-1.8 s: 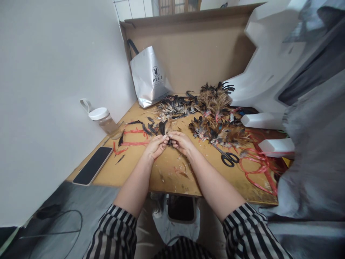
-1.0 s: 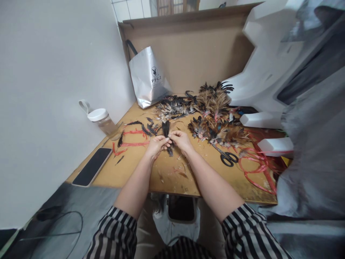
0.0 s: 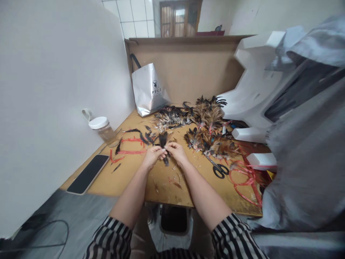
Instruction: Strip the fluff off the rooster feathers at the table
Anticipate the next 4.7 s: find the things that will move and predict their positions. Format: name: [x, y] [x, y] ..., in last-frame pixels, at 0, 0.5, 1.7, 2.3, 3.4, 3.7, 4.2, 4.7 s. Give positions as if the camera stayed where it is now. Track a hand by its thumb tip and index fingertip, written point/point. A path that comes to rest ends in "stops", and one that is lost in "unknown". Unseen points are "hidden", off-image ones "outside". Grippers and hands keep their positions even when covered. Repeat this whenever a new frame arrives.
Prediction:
bunch of dark rooster feathers: [163, 140] [151, 139] [161, 141] [155, 140] [157, 140] [162, 142] stops
left hand: [165, 150]/[165, 151] [157, 147]/[157, 147] [164, 150]/[165, 150] [159, 148]/[159, 149] [160, 149]/[160, 149] [164, 152]/[164, 152] stops
right hand: [166, 146]/[166, 148] [165, 160]/[168, 161] [166, 145]/[166, 147] [172, 145]/[171, 146] [168, 147]/[173, 149] [166, 148]/[171, 149] stops

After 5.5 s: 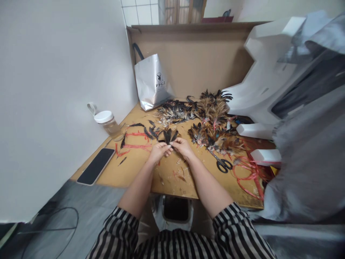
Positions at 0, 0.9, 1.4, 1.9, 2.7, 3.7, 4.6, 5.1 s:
bunch of dark rooster feathers: [169, 137] [162, 134] [164, 135] [166, 137] [162, 135] [167, 134] stops
left hand: [171, 147]/[171, 149] [165, 142]/[165, 144] [167, 143]/[167, 145] [168, 146]/[170, 145] [166, 143]/[166, 144] [169, 143]/[168, 145] stops
right hand: [171, 142]/[174, 144] [176, 148]/[177, 148] [175, 140]/[175, 141] [171, 143]/[171, 143] stops

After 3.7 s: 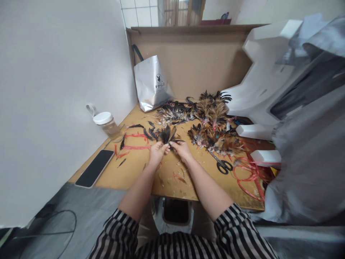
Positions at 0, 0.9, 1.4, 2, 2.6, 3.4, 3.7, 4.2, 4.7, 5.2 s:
bunch of dark rooster feathers: [167, 135] [164, 135] [166, 136] [163, 138] [166, 144] [167, 137] [167, 137] [168, 137] [154, 134] [154, 135]
left hand: [169, 145]/[168, 146] [167, 143]/[166, 146] [169, 145]/[167, 148] [165, 145]/[164, 147] [168, 151]/[166, 151] [170, 147]/[170, 149] [171, 147]/[171, 148] [172, 148]/[171, 149] [161, 141]/[162, 143] [161, 141]/[162, 143]
right hand: [170, 142]/[170, 145] [169, 143]/[170, 143] [171, 143]/[171, 144] [179, 136]/[177, 139] [170, 147]/[170, 146] [171, 142]/[172, 144] [170, 142]/[172, 144] [171, 143]/[173, 145] [182, 135]/[182, 136] [178, 146]/[176, 145]

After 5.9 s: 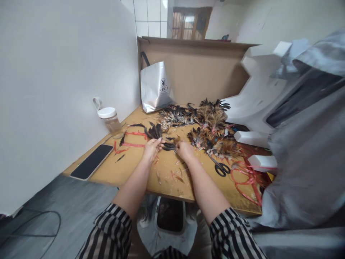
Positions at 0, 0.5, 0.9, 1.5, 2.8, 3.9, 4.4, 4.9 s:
bunch of dark rooster feathers: [155, 132] [154, 131] [157, 133] [165, 136] [169, 137] [170, 136] [161, 134] [157, 134]
left hand: [162, 139]/[161, 141] [161, 139]/[160, 140] [163, 141]/[163, 142] [168, 145]/[169, 144] [170, 147]/[171, 147] [173, 148]/[173, 149] [167, 143]/[168, 145] [165, 141]/[164, 143]
right hand: [177, 148]/[176, 147] [177, 146]/[176, 147] [175, 144]/[176, 145] [173, 143]/[176, 144] [172, 142]/[175, 145] [170, 143]/[172, 145] [172, 142]/[172, 142] [174, 152]/[172, 152]

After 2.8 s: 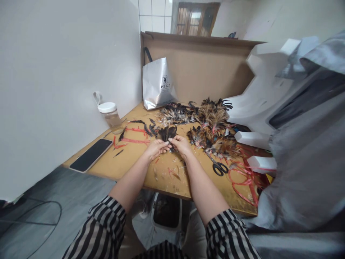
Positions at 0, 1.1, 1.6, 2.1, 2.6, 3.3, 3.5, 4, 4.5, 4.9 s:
bunch of dark rooster feathers: [167, 134] [168, 133] [160, 131] [156, 130] [159, 131] [158, 131] [159, 131] [160, 132] [161, 132] [163, 132]
left hand: [168, 144]/[170, 144] [171, 145]/[171, 146] [166, 140]/[166, 142] [163, 138]/[163, 139] [165, 139]/[166, 141] [164, 139]/[164, 140] [165, 140]/[165, 141] [166, 140]/[166, 141] stops
right hand: [170, 139]/[174, 142] [168, 140]/[170, 142] [170, 139]/[170, 140] [172, 149]/[170, 149] [173, 140]/[173, 140] [171, 142]/[171, 142] [173, 140]/[173, 139] [168, 143]/[170, 145] [168, 145]/[170, 146] [171, 137]/[171, 138]

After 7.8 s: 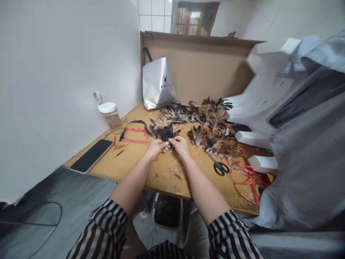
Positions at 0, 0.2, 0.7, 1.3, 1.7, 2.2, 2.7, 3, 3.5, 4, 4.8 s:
bunch of dark rooster feathers: [165, 134] [166, 134] [166, 133] [161, 131] [161, 131] [160, 130] [161, 132] [164, 133] [165, 133] [166, 134] [157, 129]
left hand: [170, 143]/[168, 146] [170, 144]/[169, 146] [169, 142]/[169, 144] [165, 139]/[164, 141] [165, 139]/[164, 141] [165, 139]/[163, 142] [166, 139]/[165, 141] [168, 141]/[168, 143] [169, 142]/[169, 144] [169, 142]/[169, 145] [163, 137]/[162, 140]
right hand: [169, 138]/[171, 142] [169, 139]/[171, 142] [169, 138]/[171, 142] [175, 142]/[175, 144] [177, 145]/[177, 146] [178, 147]/[176, 147] [174, 136]/[176, 140] [171, 137]/[175, 141] [170, 138]/[173, 142] [170, 138]/[174, 143] [174, 136]/[173, 137]

